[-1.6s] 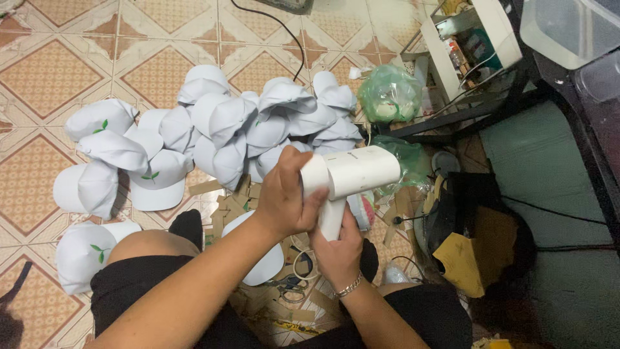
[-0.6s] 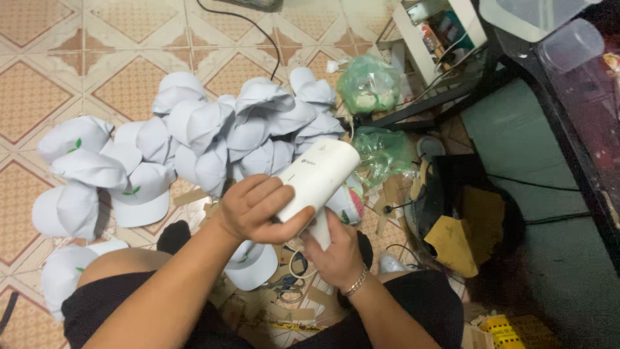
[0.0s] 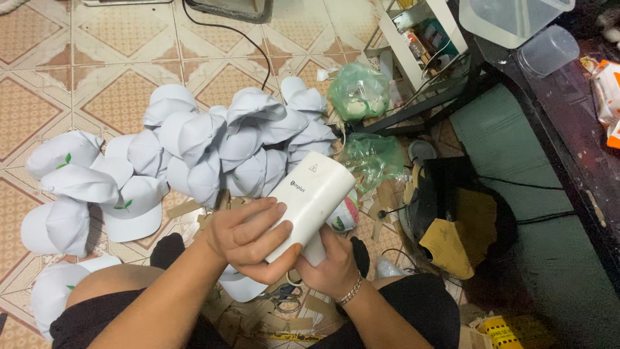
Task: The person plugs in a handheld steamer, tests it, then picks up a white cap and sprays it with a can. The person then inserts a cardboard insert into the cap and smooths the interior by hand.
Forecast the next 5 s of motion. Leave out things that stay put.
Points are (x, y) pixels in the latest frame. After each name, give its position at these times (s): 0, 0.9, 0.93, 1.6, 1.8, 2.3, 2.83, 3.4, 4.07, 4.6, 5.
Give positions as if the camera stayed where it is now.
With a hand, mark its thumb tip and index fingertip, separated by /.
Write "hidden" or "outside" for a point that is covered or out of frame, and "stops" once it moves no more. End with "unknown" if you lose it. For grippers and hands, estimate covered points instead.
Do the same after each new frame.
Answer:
white handheld steamer: (310, 202) (310, 203) (310, 203) (306, 192) (301, 194) (295, 197) (295, 198) (329, 211) (327, 218) stops
white steamer water tank: (281, 236) (283, 237) (283, 237) (300, 217) (304, 221) (304, 220) (308, 219) (369, 225) (368, 235) stops
left hand: (295, 238)/(295, 246) (292, 243)/(295, 253) (291, 244)/(295, 253) (304, 230)/(309, 209) (316, 238)/(309, 182) (307, 229)/(319, 192) (309, 229)/(319, 189) (219, 143)/(259, 117) (222, 146)/(286, 142) (234, 151)/(291, 148) (239, 148)/(297, 149)
right hand: (293, 249)/(306, 221) (294, 250)/(306, 229) (294, 251)/(307, 229) (288, 245)/(293, 228) (288, 253)/(288, 236) (286, 253)/(293, 229) (289, 250)/(296, 226) (312, 246)/(311, 237) (312, 256)/(309, 246) (312, 257)/(309, 245) (316, 251)/(314, 239)

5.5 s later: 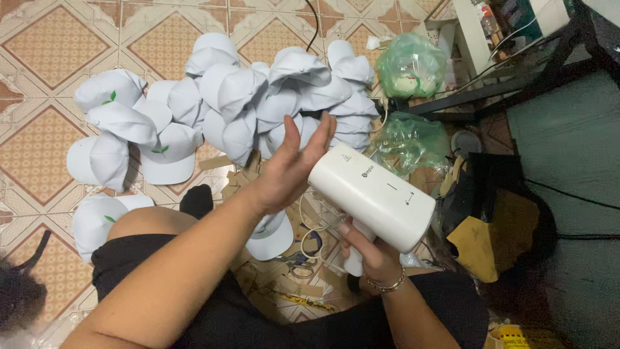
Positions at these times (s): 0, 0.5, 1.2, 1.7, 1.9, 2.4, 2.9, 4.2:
white handheld steamer: (370, 198) (407, 187) (399, 194) (381, 188) (373, 181) (356, 175) (361, 175) (341, 182)
white steamer water tank: (413, 223) (453, 212) (441, 210) hidden hidden hidden (399, 188) (344, 197)
left hand: (283, 121)/(334, 119) (267, 97)/(299, 84) (353, 215)/(344, 141) (340, 180)/(355, 146) (340, 173)/(348, 131) (341, 180)/(304, 125) (352, 186)/(313, 112) (355, 211)/(365, 172)
right hand: (344, 228)/(346, 214) (381, 225)/(370, 208) (404, 245)/(385, 244) (390, 233)/(369, 239) (384, 221)/(361, 225) (371, 201)/(349, 215) (343, 210)/(342, 207) (326, 225)/(343, 194)

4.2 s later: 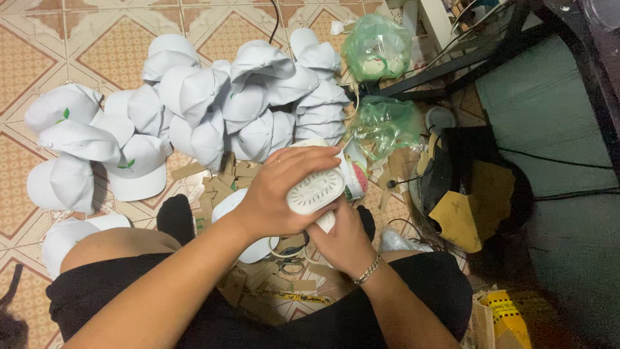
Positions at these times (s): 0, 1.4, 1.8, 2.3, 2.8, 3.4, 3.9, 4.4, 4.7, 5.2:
white handheld steamer: (315, 174) (331, 160) (327, 164) (330, 150) (382, 147) (389, 150) (389, 150) (387, 152) (386, 151) hidden
white steamer water tank: (316, 190) (300, 185) (298, 190) (290, 170) (265, 157) (285, 168) (287, 171) (288, 173) (288, 173) (307, 190)
left hand: (330, 203)/(334, 162) (323, 196)/(304, 155) (320, 199)/(305, 156) (325, 182)/(280, 144) (252, 134)/(259, 127) (264, 137)/(292, 144) (268, 138)/(297, 147) (268, 140)/(296, 146) (269, 142)/(295, 149) (288, 160)/(309, 162)
right hand: (307, 219)/(321, 186) (310, 216)/(326, 189) (307, 220)/(321, 192) (305, 209)/(325, 179) (345, 195)/(369, 177) (350, 201)/(376, 183) (352, 202)/(377, 183) (350, 204)/(377, 183) (348, 203)/(377, 182) (350, 210)/(390, 199)

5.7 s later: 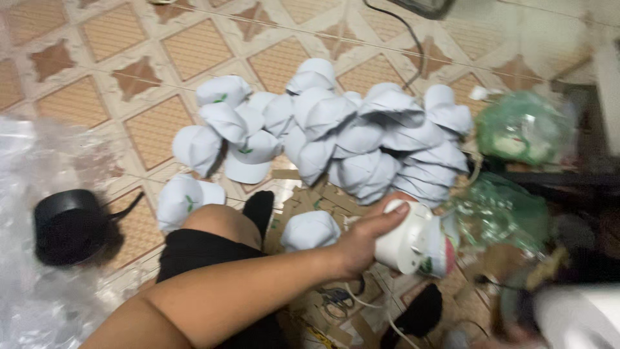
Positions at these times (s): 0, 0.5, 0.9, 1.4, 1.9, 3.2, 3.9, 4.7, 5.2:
white handheld steamer: (581, 318) (467, 230) (444, 223) (451, 223) (438, 225) (422, 223) (451, 251) (439, 250) (434, 249)
white steamer water tank: (405, 238) (395, 225) (380, 216) (387, 209) (400, 227) (411, 262) (504, 300) (491, 291) (484, 290)
left hand: (404, 206)/(418, 212) (398, 192)/(412, 205) (385, 179)/(413, 204) (393, 215)/(382, 178) (414, 259)/(407, 219) (401, 276)/(430, 250) (369, 144)/(420, 143) (367, 144)/(417, 147) (368, 148)/(423, 154)
right hand: (463, 295)/(522, 314) (417, 263)/(458, 263) (406, 250)/(438, 253) (386, 255)/(424, 247) (380, 268)/(413, 253) (377, 262)/(419, 244) (410, 295)/(418, 259) (409, 294)/(420, 254) (405, 294)/(416, 254)

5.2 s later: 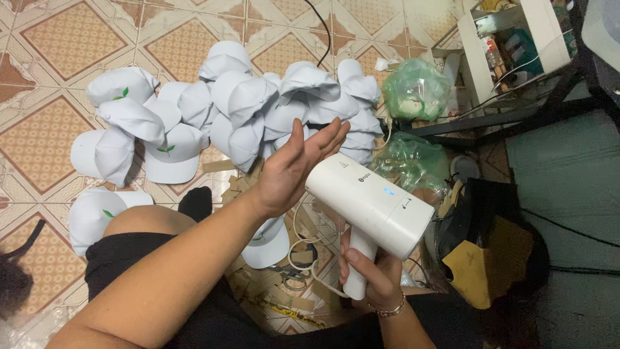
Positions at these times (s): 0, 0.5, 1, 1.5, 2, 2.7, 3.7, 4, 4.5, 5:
white handheld steamer: (368, 206) (368, 200) (356, 196) (352, 208) (349, 215) (341, 227) (336, 216) (333, 220) stops
white steamer water tank: (411, 229) (409, 221) (372, 192) (361, 199) (356, 204) (340, 214) (342, 210) (339, 221) stops
white cap with sprout logo: (264, 240) (264, 240) (264, 240) (264, 240) (264, 240) (264, 240) (269, 231) (278, 219) (293, 196) (290, 248)
left hand: (296, 123)/(345, 123) (287, 116)/(323, 111) (355, 208)/(368, 146) (360, 219)/(373, 180) (359, 237)/(377, 184) (289, 178)/(283, 177) (267, 253)/(254, 244) (265, 242)/(262, 245) (280, 212)/(281, 204) outside/(313, 292)
right hand: (352, 251)/(355, 214) (358, 248)/(354, 216) (357, 229)/(350, 211) (328, 240)/(336, 224) (322, 250)/(327, 237) (336, 247)/(339, 247) (322, 227)/(335, 219) (316, 234)/(330, 230) (327, 211)/(320, 219) (312, 275)/(300, 272)

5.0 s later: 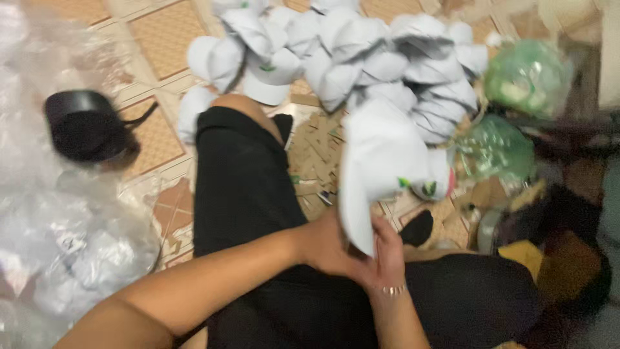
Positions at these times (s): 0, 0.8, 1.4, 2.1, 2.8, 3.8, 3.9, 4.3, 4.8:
white cap with sprout logo: (380, 170) (350, 145) (344, 178) hidden hidden hidden hidden hidden hidden
white cap with sprout logo: (436, 175) (435, 194) (441, 192) (408, 271) (322, 246) (361, 241) (345, 223) (334, 226) (347, 239)
metal spray can: hidden hidden hidden hidden hidden outside outside outside (454, 346)
left hand: (371, 279)/(384, 220) (346, 201)/(340, 159) (329, 229)/(330, 179) (369, 274)/(373, 243) (277, 286)/(283, 249) outside/(344, 267) (309, 326)/(325, 247) (310, 323)/(322, 255) (320, 330)/(339, 259)
right hand: (370, 222)/(356, 218) (438, 209)/(457, 207) (433, 192)/(459, 189) (556, 312)/(521, 268) (463, 295)/(496, 283) outside outside outside (420, 338)/(480, 335)

